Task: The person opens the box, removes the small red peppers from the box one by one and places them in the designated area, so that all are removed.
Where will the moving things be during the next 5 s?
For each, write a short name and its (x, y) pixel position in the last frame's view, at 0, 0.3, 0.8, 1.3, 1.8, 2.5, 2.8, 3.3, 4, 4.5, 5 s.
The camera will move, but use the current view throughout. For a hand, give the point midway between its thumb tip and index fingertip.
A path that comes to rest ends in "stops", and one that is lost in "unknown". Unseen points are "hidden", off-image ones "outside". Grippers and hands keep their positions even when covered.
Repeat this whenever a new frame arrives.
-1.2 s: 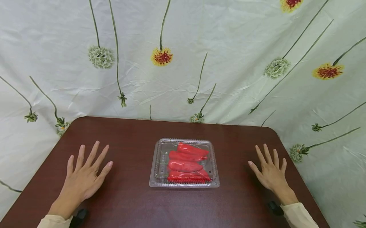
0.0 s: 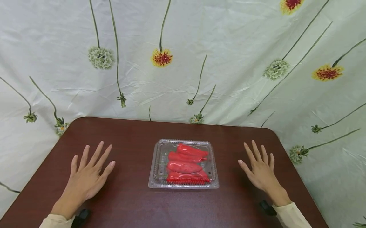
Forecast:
right hand: (234, 152) (230, 152) (224, 151) (213, 152) (205, 153) (199, 160) stops

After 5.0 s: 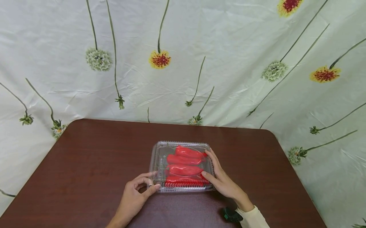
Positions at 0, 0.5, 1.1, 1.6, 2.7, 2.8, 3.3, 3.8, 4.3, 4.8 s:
clear plastic clamshell box: (183, 167) (183, 167) (183, 167) (183, 167) (183, 166) (183, 167) (183, 166) (182, 165) (183, 159) (183, 161)
left hand: (150, 187) (146, 183) (148, 181) (149, 177) stops
right hand: (196, 160) (197, 160) (208, 160) (207, 165) (205, 172) (204, 172) (203, 174) (207, 176) (210, 175) (201, 169)

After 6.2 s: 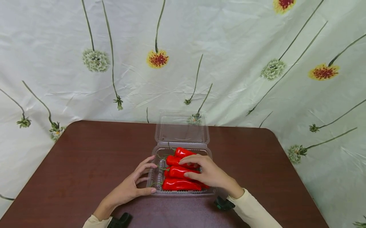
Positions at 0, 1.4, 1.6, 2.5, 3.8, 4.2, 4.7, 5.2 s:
small red pepper: (185, 172) (188, 172) (188, 171) (196, 164) (223, 154) (227, 152) (229, 155) (229, 157)
right hand: (175, 170) (173, 173) (173, 172) (181, 162) (208, 144) (214, 143) (217, 146) (219, 147)

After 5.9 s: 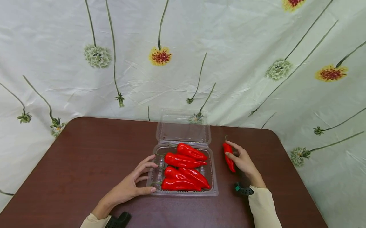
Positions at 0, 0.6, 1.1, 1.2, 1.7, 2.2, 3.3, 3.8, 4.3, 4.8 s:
small red pepper: (191, 151) (191, 151) (191, 151) (191, 151) (191, 151) (191, 151) (190, 151) (194, 159) (193, 161) (195, 159)
right hand: (218, 147) (219, 146) (221, 146) (221, 145) (214, 144) (199, 146) (176, 155) (177, 159) (179, 159) (182, 156)

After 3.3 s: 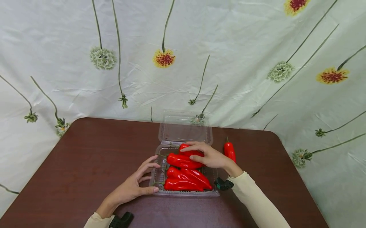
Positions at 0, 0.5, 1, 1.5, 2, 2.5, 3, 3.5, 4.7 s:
small red pepper: (193, 152) (196, 160) (196, 162) (197, 160) (204, 156) (212, 153) (222, 150) (235, 150) (242, 155)
right hand: (179, 155) (180, 159) (181, 160) (184, 156) (192, 151) (201, 148) (211, 143) (224, 141) (231, 146)

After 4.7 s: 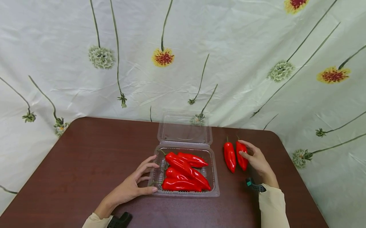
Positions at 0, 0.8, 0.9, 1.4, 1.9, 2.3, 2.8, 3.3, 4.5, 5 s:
right hand: (231, 146) (229, 146) (229, 146) (229, 146) (230, 146) (232, 144) (229, 142) (217, 142) (176, 171) (172, 181)

